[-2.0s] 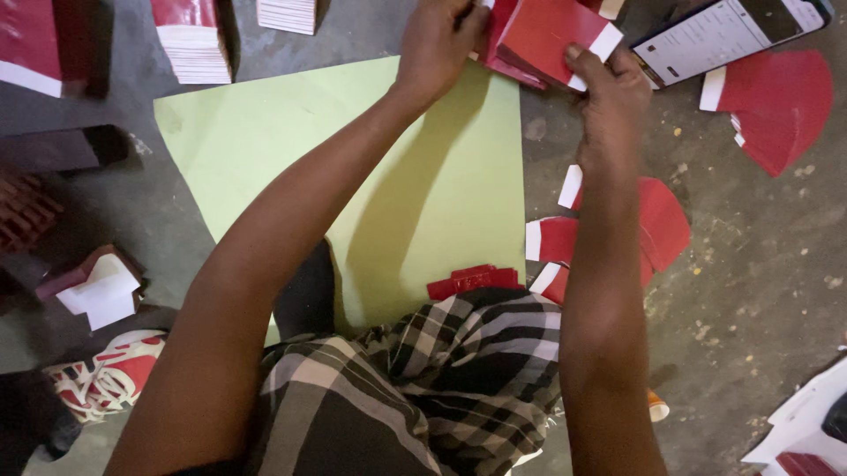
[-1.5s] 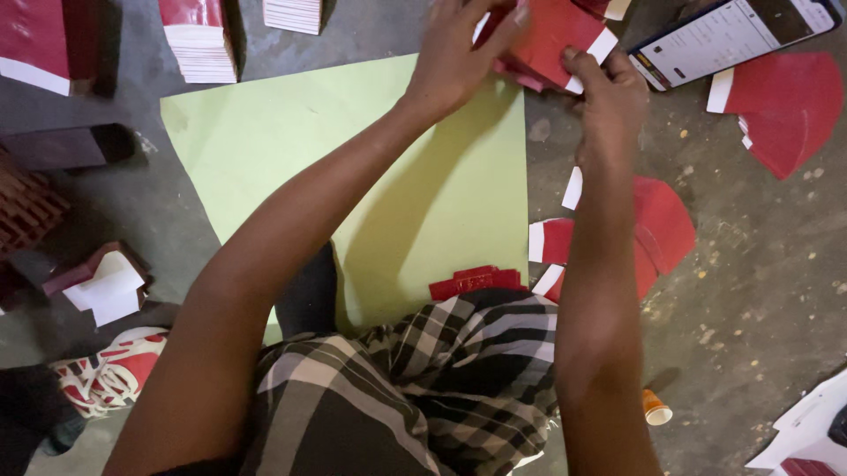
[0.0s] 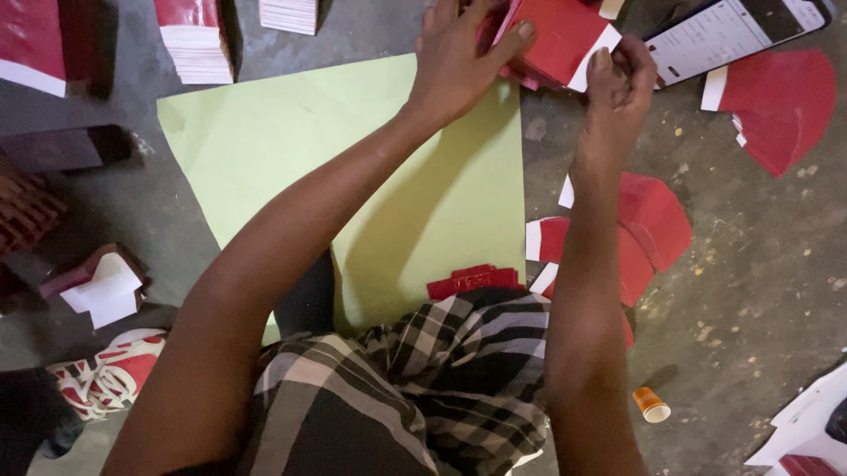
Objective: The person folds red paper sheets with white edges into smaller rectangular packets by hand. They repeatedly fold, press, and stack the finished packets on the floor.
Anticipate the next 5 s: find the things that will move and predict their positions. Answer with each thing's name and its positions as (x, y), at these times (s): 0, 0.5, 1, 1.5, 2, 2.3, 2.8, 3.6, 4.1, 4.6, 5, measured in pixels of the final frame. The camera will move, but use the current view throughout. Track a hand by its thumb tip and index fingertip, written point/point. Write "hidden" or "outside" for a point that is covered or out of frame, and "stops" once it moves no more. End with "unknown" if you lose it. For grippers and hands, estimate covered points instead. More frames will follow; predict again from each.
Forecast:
bundle of red white-edged sheets: (288, 15) (288, 15) (288, 15) (288, 15) outside outside outside (307, 129) (346, 218) (323, 185) (339, 217)
left hand: (532, 31)/outside (414, 73)/(416, 59) (360, 269)/(367, 258) (381, 307)/(384, 299) (388, 310)/(389, 302) (392, 307)/(393, 301) (391, 310)/(393, 303) (353, 225)/(323, 166) (360, 215)/(363, 201) (345, 203)/(335, 178) (358, 204)/(374, 197)
right hand: (604, 55)/(625, 36) (427, 213)/(429, 199) (417, 62)/(417, 49) outside outside outside outside (395, 132)/(405, 97) (386, 204)/(392, 181) (356, 205)/(357, 161) (380, 206)/(395, 207)

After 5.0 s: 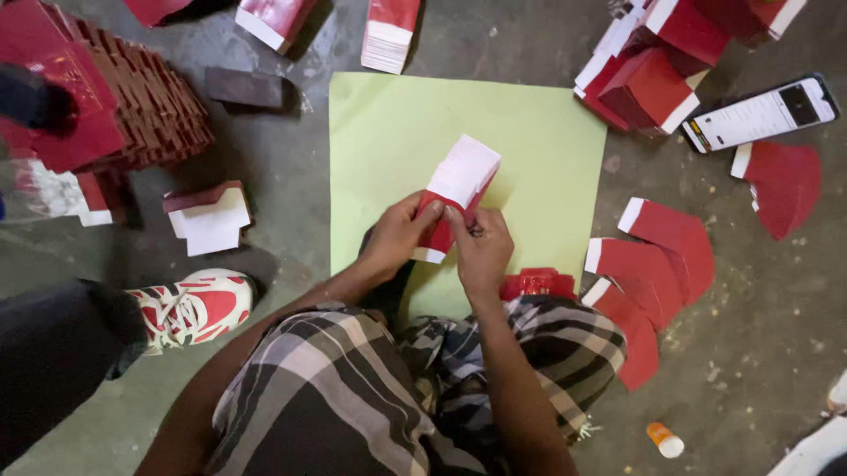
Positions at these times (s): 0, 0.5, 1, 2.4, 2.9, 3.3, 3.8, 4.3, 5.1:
bundle of red white-edged sheets: (454, 196) (466, 210) (469, 220) (475, 180) (445, 206) (451, 203) (450, 203) (431, 216) (433, 213)
left hand: (438, 205)/(447, 204) (442, 216)/(453, 212) (444, 222)/(453, 214) (443, 185)/(445, 170) (420, 202)/(423, 186) (423, 200)/(425, 183) (427, 198)/(431, 177) (428, 241)/(436, 203) (418, 248)/(433, 208)
right hand: (452, 213)/(460, 219) (464, 218)/(466, 222) (465, 219)/(467, 224) (479, 220)/(482, 211) (491, 235)/(482, 226) (692, 276)/(683, 265) (729, 277)/(720, 270) (699, 249)/(691, 244) (485, 199)/(479, 197)

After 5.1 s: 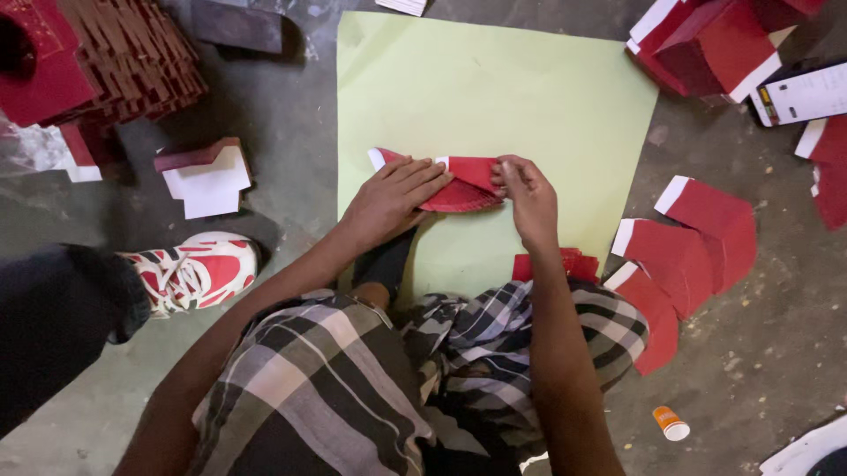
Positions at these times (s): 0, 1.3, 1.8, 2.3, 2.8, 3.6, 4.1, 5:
right hand: (506, 166)/(499, 162) (499, 167)/(498, 162) (496, 170)/(499, 162) (490, 171)/(496, 160) (491, 169)/(498, 158) (495, 166)/(493, 156) (488, 168)/(495, 156) (487, 165)/(491, 155)

